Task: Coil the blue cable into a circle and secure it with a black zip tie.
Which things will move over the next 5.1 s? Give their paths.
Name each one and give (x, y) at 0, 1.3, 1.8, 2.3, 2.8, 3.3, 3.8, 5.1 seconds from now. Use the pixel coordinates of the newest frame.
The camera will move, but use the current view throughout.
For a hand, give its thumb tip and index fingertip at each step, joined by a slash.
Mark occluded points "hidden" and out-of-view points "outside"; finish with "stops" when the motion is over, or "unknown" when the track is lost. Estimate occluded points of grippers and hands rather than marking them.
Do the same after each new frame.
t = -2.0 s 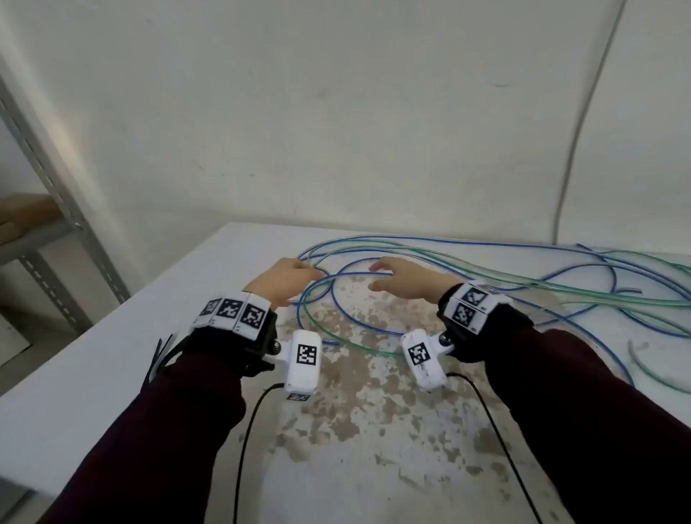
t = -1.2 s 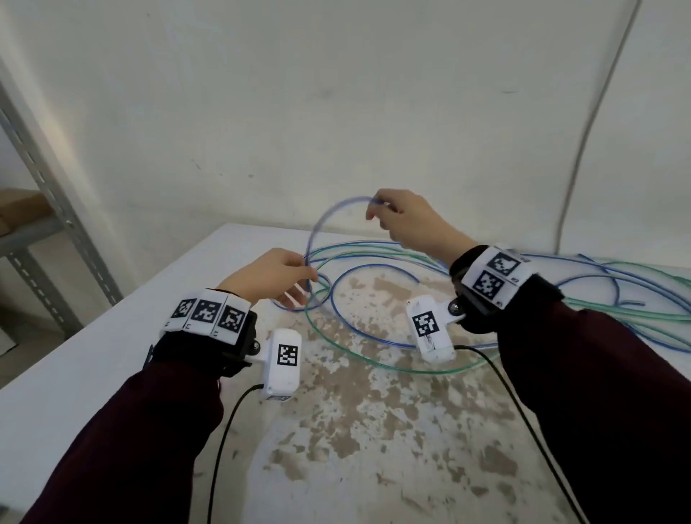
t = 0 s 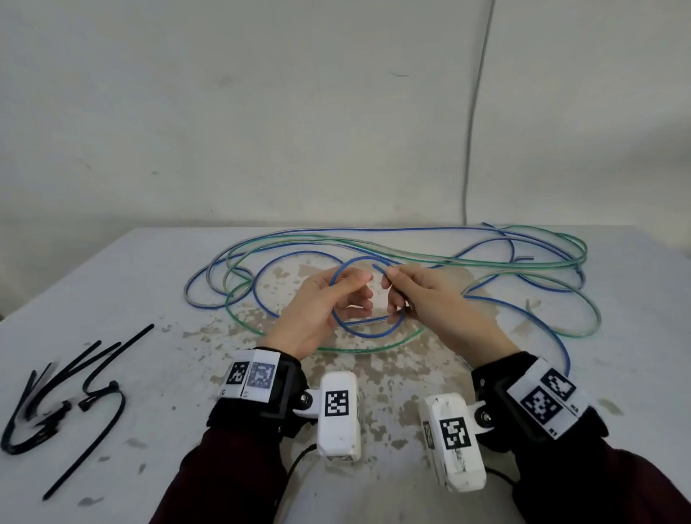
blue cable: (367, 335) (391, 328) (391, 348) (377, 321) (381, 329) (380, 317) (392, 336) (385, 259)
left hand: (366, 277)/(372, 282) (368, 275)/(365, 303) (378, 289)/(382, 313) (357, 265)/(362, 284) (369, 268)/(369, 295) (355, 261)/(362, 281) (374, 271)/(379, 302) (356, 258)/(371, 272)
right hand: (387, 268)/(382, 290) (404, 257)/(399, 281) (394, 272)/(387, 297) (404, 270)/(383, 291) (399, 262)/(388, 287) (400, 263)/(388, 292) (388, 269)/(393, 300) (382, 306)/(390, 297)

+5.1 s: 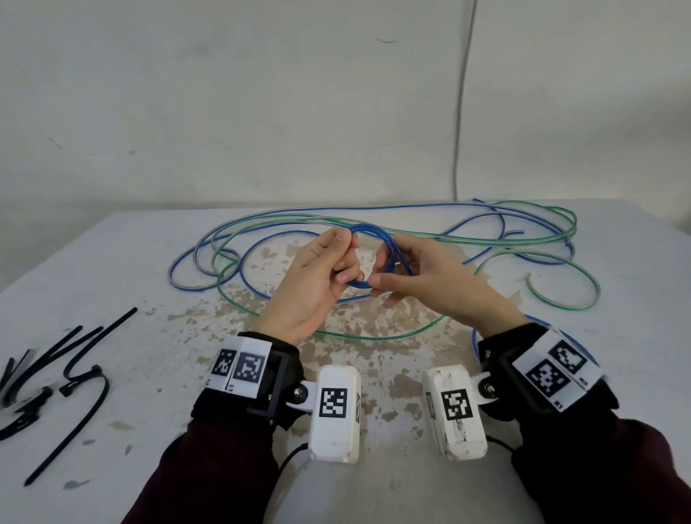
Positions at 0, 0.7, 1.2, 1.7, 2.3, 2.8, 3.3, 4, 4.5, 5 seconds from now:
blue cable: (373, 231) (377, 214) (372, 300) (386, 292) (380, 295) (393, 308) (390, 287) (378, 298) (377, 292) (390, 307)
left hand: (343, 231)/(358, 245) (345, 225)/(361, 240) (359, 238)/(367, 265) (354, 237)/(363, 263) (363, 235)/(360, 260) (372, 247)/(379, 279) (357, 228)/(349, 263) (367, 235)/(371, 268) (355, 229)/(357, 262) (367, 243)/(371, 273)
right hand: (370, 280)/(378, 271) (403, 224)/(388, 250) (385, 233)/(369, 266) (390, 225)/(386, 257) (393, 235)/(371, 273) (379, 239)/(385, 279) (399, 230)/(379, 270) (392, 226)/(381, 268) (387, 227)/(379, 257) (389, 230)/(386, 265)

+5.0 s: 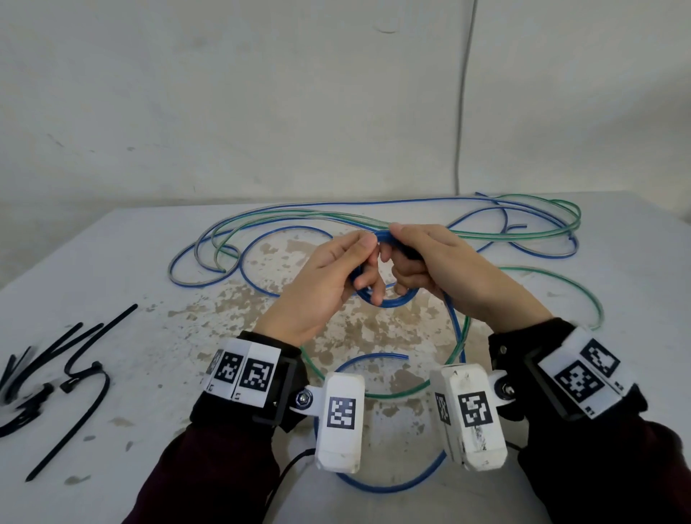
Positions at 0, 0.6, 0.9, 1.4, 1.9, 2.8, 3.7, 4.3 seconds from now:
blue cable: (390, 303) (392, 289) (386, 304) (365, 273) (383, 287) (367, 284) (371, 271) (373, 306)
left hand: (366, 237)/(370, 268) (357, 232)/(368, 254) (365, 240)/(375, 268) (328, 214)/(341, 239) (347, 229)/(362, 252) (334, 216)/(349, 242) (340, 222)/(354, 232) (364, 237)/(359, 271)
right hand: (389, 224)/(385, 259) (394, 221)/(387, 250) (384, 232)/(382, 265) (393, 225)/(359, 246) (396, 217)/(387, 251) (391, 230)/(363, 251) (402, 212)/(372, 233) (386, 223)/(370, 260)

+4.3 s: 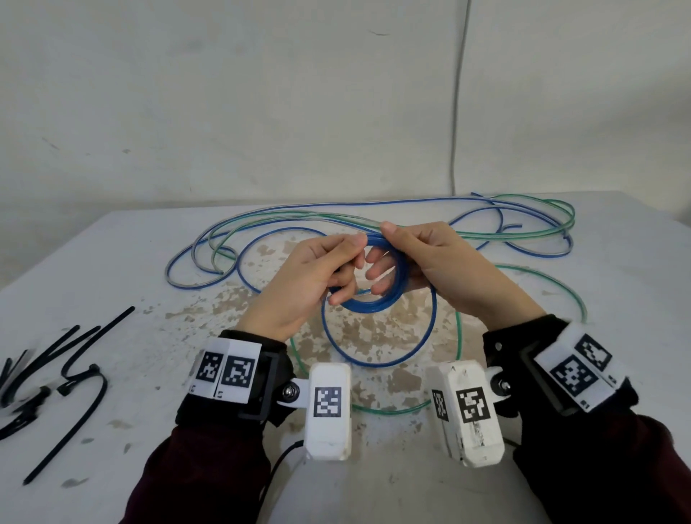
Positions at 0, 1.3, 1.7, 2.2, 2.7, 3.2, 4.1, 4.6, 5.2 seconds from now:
blue cable: (370, 306) (372, 297) (370, 291) (380, 291) (371, 294) (373, 299) (378, 310) (370, 287) (368, 277)
left hand: (361, 238)/(356, 271) (351, 228)/(359, 258) (340, 220)/(352, 249) (343, 234)/(352, 255) (347, 227)/(356, 257) (346, 229)/(356, 261) (359, 237)/(363, 272) (339, 225)/(352, 250) (333, 219)/(348, 237)
right hand: (383, 223)/(367, 260) (379, 221)/(375, 256) (383, 216)/(365, 258) (392, 217)/(391, 251) (386, 220)/(368, 255) (381, 229)/(376, 256) (381, 226)/(394, 260) (391, 214)/(382, 247) (399, 215)/(371, 239)

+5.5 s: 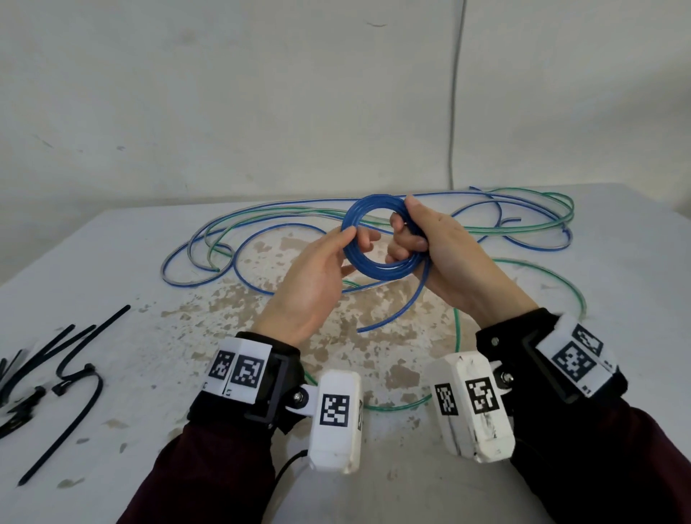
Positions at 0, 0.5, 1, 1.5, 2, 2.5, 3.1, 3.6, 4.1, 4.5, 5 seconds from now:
blue cable: (384, 271) (368, 283) (372, 286) (360, 278) (368, 303) (363, 287) (364, 302) (299, 320) (227, 343) (230, 346) (315, 295)
black zip tie: (86, 412) (86, 412) (86, 412) (86, 412) (86, 412) (86, 412) (86, 412) (86, 412) (86, 412) (85, 402) (239, 291)
left hand: (354, 230)/(367, 252) (333, 216)/(347, 243) (341, 222)/(358, 245) (328, 216)/(338, 244) (350, 228)/(352, 260) (329, 224)/(336, 253) (348, 226)/(334, 256) (230, 241)/(259, 272) (103, 399)/(69, 404) (87, 406)/(71, 415) (252, 264)/(238, 285)
right hand: (406, 198)/(395, 229) (387, 216)/(361, 239) (392, 210)/(381, 238) (385, 216)/(354, 240) (377, 222)/(369, 257) (385, 222)/(375, 249) (381, 224)/(367, 262) (317, 239)/(309, 271) (246, 261)/(234, 292) (248, 260)/(238, 293) (331, 215)/(326, 247)

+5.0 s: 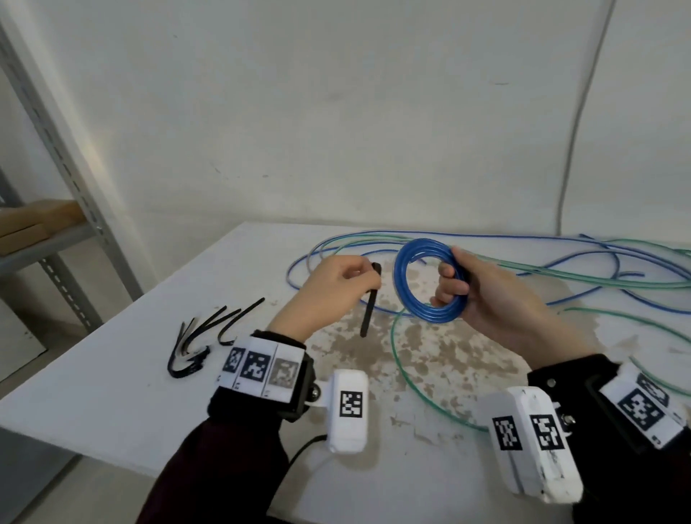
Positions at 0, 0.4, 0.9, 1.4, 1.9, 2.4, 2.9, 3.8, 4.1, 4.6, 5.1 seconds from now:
blue cable: (430, 312) (483, 322) (477, 334) (473, 342) (467, 347) (454, 360) (451, 359) (440, 360) (436, 356) (436, 361) (436, 362)
black zip tie: (373, 297) (446, 292) (419, 295) (415, 292) (410, 302) (424, 294) (462, 312) (464, 290) (461, 295) (457, 299) (457, 300)
left hand: (382, 278)/(371, 292) (437, 283)/(445, 284) (409, 293)/(419, 290) (396, 288)/(416, 286) (406, 281)/(413, 276) (426, 284)/(428, 280) (444, 281)/(446, 290) (444, 283)/(452, 287) (438, 280)/(449, 273) (439, 283)/(455, 272) (439, 283)/(456, 274)
right hand: (452, 246)/(447, 272) (504, 257)/(503, 283) (494, 260)/(495, 291) (489, 264)/(490, 297) (484, 270)/(483, 302) (466, 284)/(468, 318) (461, 285)/(462, 321) (446, 299)/(455, 285) (470, 269)/(447, 296) (454, 292)/(454, 317) (453, 291)/(453, 316)

